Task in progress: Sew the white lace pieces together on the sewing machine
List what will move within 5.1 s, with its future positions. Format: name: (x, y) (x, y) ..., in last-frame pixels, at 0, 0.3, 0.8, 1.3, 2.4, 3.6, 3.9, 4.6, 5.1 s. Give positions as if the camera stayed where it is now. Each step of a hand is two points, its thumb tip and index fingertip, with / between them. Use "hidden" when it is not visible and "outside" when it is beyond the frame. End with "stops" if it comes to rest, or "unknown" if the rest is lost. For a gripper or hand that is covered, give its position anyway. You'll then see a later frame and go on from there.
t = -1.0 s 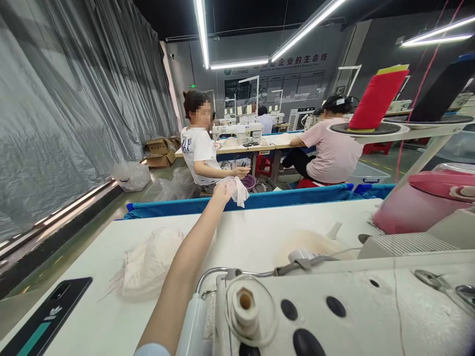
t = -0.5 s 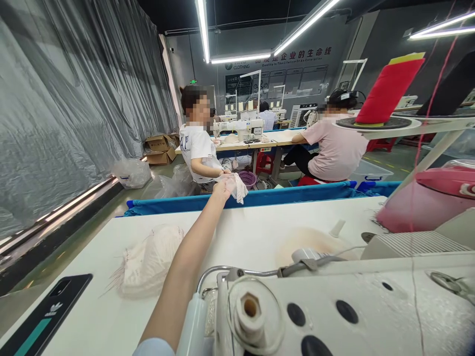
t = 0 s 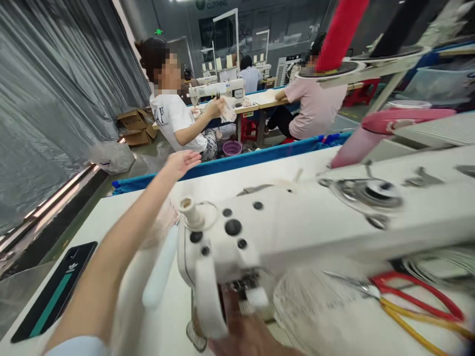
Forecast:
white lace cup piece with sheer lining: (315, 305) (315, 305) (297, 296) (273, 351) outside (245, 337) (236, 332) (238, 329) (237, 290)
left hand: (192, 151)/(195, 150) (130, 215)/(135, 215) outside outside unknown

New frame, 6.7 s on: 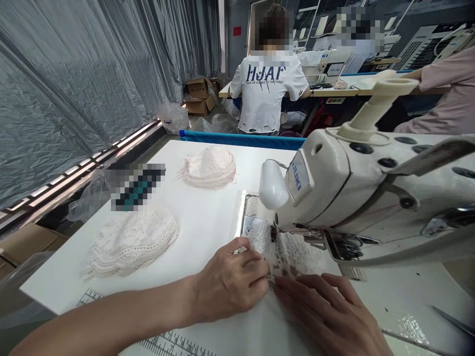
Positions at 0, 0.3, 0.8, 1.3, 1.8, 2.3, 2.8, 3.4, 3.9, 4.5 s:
white lace cup piece with sheer lining: (281, 257) (282, 257) (284, 252) (275, 236) (276, 236) (277, 234) (259, 250) (222, 318) (224, 301) (224, 299)
left hand: (258, 270)/(257, 283) (260, 268)/(260, 281) (268, 274)/(272, 277) (272, 251)/(278, 247) (264, 255)/(262, 263) (261, 242)/(269, 241) (247, 274)/(246, 283) (257, 288)/(307, 292) (254, 256)/(264, 247) (253, 255)/(263, 251)
right hand: (304, 311)/(276, 290) (305, 312)/(277, 295) (287, 327)/(281, 279) (283, 286)/(283, 246) (290, 305)/(286, 262) (291, 290)/(290, 255) (290, 306)/(281, 277) outside/(274, 324) (303, 314)/(277, 298) (303, 309)/(277, 297)

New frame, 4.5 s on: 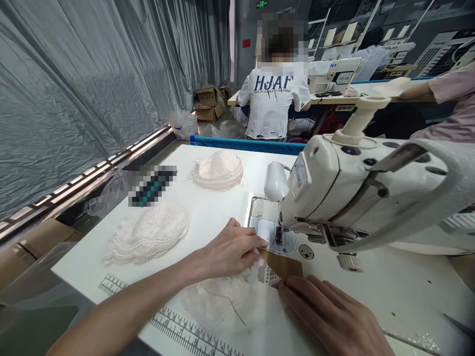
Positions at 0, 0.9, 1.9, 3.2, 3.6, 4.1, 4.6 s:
white lace cup piece with sheer lining: (230, 291) (244, 287) (255, 230) (252, 218) (245, 288) outside hidden
left hand: (258, 252)/(268, 249) (254, 251)/(266, 254) (275, 227)/(261, 238) (239, 251)/(233, 242) outside/(231, 315) outside unknown
right hand: (306, 302)/(281, 292) (306, 305)/(277, 288) (288, 294)/(281, 259) (272, 298)/(268, 269) (262, 331)/(260, 341) outside unknown

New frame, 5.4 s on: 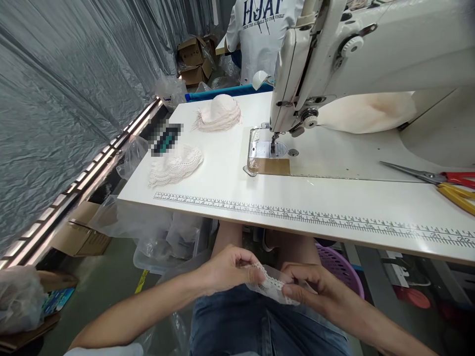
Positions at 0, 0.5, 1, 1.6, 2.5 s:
white lace cup piece with sheer lining: (273, 284) (273, 284) (277, 282) (275, 282) (275, 273)
left hand: (272, 277)/(265, 280) (277, 284)/(270, 281) (273, 286)/(272, 278) (274, 277)/(269, 279) (280, 279)/(275, 275)
right hand: (279, 285)/(289, 302) (278, 286)/(291, 300) (283, 285)/(296, 299) (277, 288)/(287, 299) (273, 275)/(292, 286)

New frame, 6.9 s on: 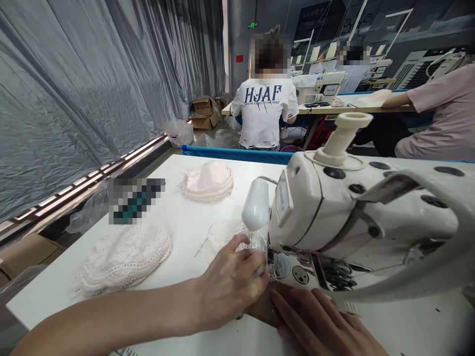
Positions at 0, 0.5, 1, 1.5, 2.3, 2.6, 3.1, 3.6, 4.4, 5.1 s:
white lace cup piece with sheer lining: (239, 247) (240, 241) (245, 246) outside (295, 315) (292, 292) (290, 277) (291, 281) (288, 267) (289, 270)
left hand: (257, 275)/(262, 279) (262, 267)/(264, 274) (254, 239)/(253, 243) outside (258, 278)/(261, 282) (260, 264)/(261, 269) (261, 280)/(266, 283) (260, 281)/(270, 282) (265, 269)/(269, 267) (262, 276)/(269, 272)

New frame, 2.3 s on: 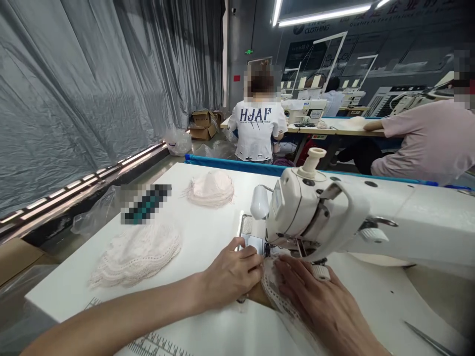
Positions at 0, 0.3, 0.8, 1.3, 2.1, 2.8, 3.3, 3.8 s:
white lace cup piece with sheer lining: (288, 295) (285, 278) (283, 267) (284, 269) (282, 258) (283, 261) (282, 256) outside
left hand: (258, 267)/(261, 272) (260, 257)/(260, 262) (261, 269)/(264, 273) (260, 270)/(267, 271) (264, 260)/(267, 260) (262, 265)/(267, 263) (255, 267)/(269, 265) unknown
right hand: (294, 275)/(281, 263) (291, 268)/(276, 261) (289, 304)/(272, 295) (283, 301)/(271, 298) (276, 302)/(273, 267) (276, 312)/(272, 277) (281, 278)/(278, 268) unknown

